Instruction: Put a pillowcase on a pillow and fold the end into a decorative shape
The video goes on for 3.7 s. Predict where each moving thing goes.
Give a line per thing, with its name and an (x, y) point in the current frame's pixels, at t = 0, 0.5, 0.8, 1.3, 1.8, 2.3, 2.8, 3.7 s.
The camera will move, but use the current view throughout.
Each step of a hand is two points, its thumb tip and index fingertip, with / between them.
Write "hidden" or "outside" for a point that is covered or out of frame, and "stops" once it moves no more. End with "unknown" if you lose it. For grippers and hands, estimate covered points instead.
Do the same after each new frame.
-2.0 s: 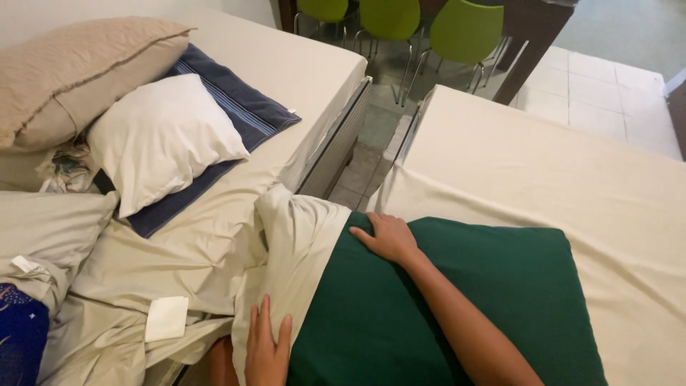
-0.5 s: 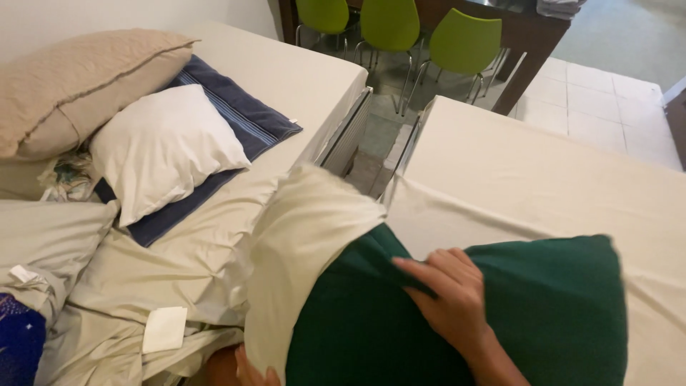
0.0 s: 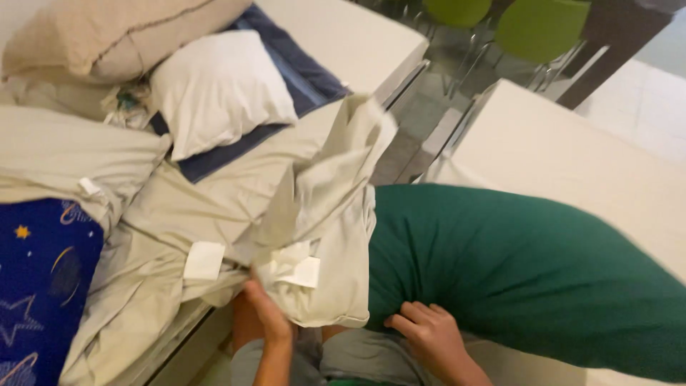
dark green pillow: (504, 273) (460, 284) (456, 284) (460, 285) (495, 322) (488, 318) (485, 278) (464, 269)
beige pillowcase: (322, 231) (280, 271) (279, 269) (284, 261) (316, 265) (275, 271) (190, 307) (463, 274)
left hand: (247, 286)/(256, 261) (193, 308)/(201, 303) (209, 297)/(158, 296) (303, 300)/(296, 280) (309, 184)/(301, 166) (230, 216)/(234, 246) (30, 362)/(55, 307) (400, 305)/(386, 271)
right hand: (394, 324)/(391, 324) (379, 292)/(380, 250) (386, 289)/(386, 262) (368, 199)/(381, 189) (373, 275)/(390, 233) (387, 277)/(405, 235) (422, 175)/(421, 162) (512, 243)/(539, 223)

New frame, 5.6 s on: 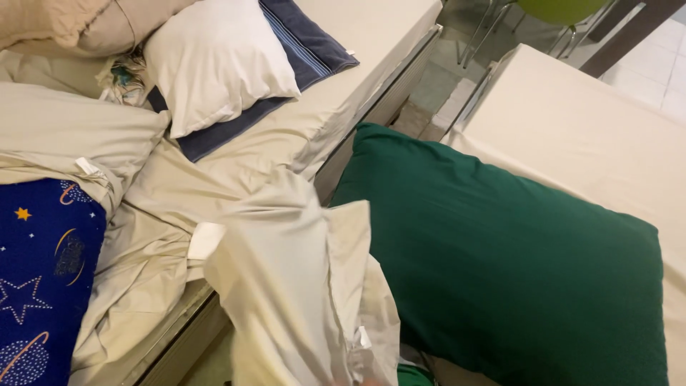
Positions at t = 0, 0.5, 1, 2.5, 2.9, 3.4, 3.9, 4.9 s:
beige pillowcase: hidden (287, 306) (304, 322) (425, 250) (419, 251) (405, 253) (363, 258) (454, 269)

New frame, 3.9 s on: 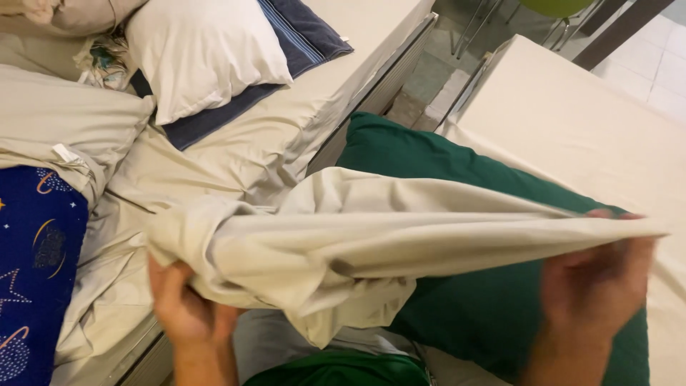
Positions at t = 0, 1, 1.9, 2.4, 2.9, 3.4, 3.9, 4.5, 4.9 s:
beige pillowcase: (354, 247) (443, 258) (555, 172) (478, 232) (482, 230) (466, 238) (461, 239) (420, 225) (421, 218)
left hand: (197, 262)/(176, 218) (329, 221)/(302, 203) (240, 99)/(240, 102) (310, 212)/(307, 208) (234, 245)/(241, 237) (266, 267)/(261, 267) (262, 271)/(259, 266) (289, 281)/(276, 263) (337, 291)/(337, 274)
right hand: (640, 225)/(631, 225) (644, 276)/(637, 312) outside (665, 350)/(675, 343) outside outside outside (502, 259)/(493, 264) (347, 297)/(344, 284)

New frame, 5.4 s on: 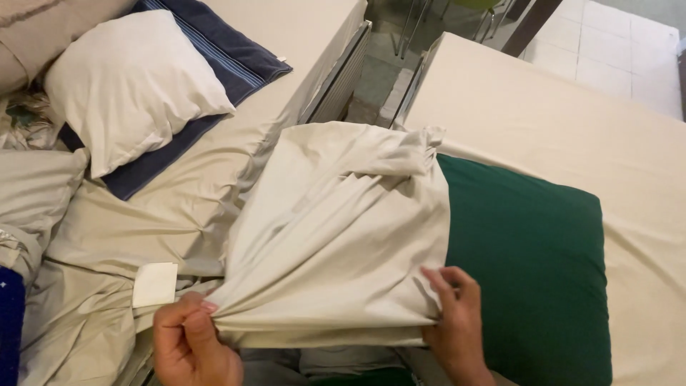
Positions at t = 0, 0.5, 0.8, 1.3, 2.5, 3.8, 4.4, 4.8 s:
beige pillowcase: (343, 236) (361, 235) (373, 237) (411, 246) (405, 238) (394, 254) (398, 239) (422, 223)
left hand: (198, 309)/(209, 306) (221, 301)/(230, 291) (267, 328)/(261, 320) (369, 350)/(378, 367) (370, 372)/(357, 334) (283, 153)/(280, 157) (271, 152)/(270, 154) (180, 102)/(188, 113)
right hand: (425, 322)/(424, 269) (474, 286)/(477, 258) (502, 284)/(506, 260) (583, 296)/(586, 276) (389, 382)/(389, 358) (345, 377)/(336, 375) (412, 363)/(410, 346) (583, 245)/(609, 239)

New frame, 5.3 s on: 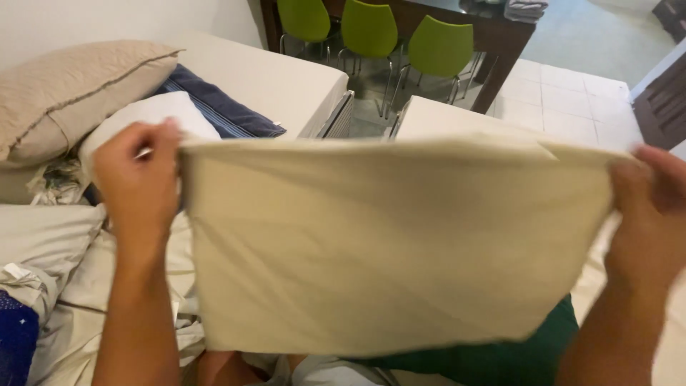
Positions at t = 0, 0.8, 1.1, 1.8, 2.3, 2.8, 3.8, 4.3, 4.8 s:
beige pillowcase: (391, 241) (406, 217) (401, 218) (409, 218) (407, 221) (410, 224) (414, 231) stops
left hand: (171, 121)/(176, 147) (274, 230)/(277, 239) (256, 210)/(247, 207) (342, 244)/(338, 239) (334, 237)/(321, 235) (331, 238)/(315, 231) (274, 256)/(285, 251) (277, 271)/(296, 241) (291, 254)/(293, 264)
right hand: (622, 166)/(641, 152) (540, 272)/(543, 268) (564, 264)/(570, 257) (523, 262)/(516, 259) (529, 266)/(518, 259) (518, 268)/(514, 261) (549, 316)/(529, 283) (561, 312)/(552, 282) (538, 298)/(541, 292)

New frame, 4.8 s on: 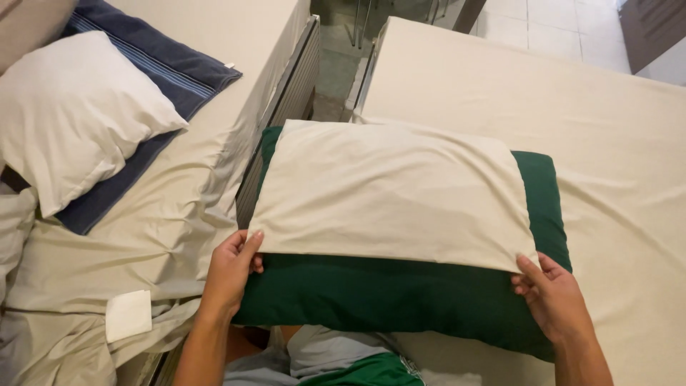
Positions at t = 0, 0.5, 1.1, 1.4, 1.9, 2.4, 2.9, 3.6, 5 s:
beige pillowcase: (394, 193) (395, 100) (394, 242) (402, 249) (397, 208) (385, 201) (392, 197) (391, 202) (391, 209)
left hand: (260, 232)/(263, 242) (203, 66)/(222, 72) (232, 321)/(237, 328) (255, 343)/(249, 324) (234, 213)/(237, 225) (264, 165)/(260, 172) (315, 161)/(300, 144) (297, 194)/(283, 173) (267, 211)/(253, 200)
right hand: (520, 257)/(522, 250) (607, 88)/(613, 99) (560, 318)/(568, 299) (568, 341)/(562, 317) (567, 194)/(562, 200) (504, 156)/(505, 162) (467, 158)/(474, 139) (474, 186)/(487, 165) (460, 200)/(477, 173)

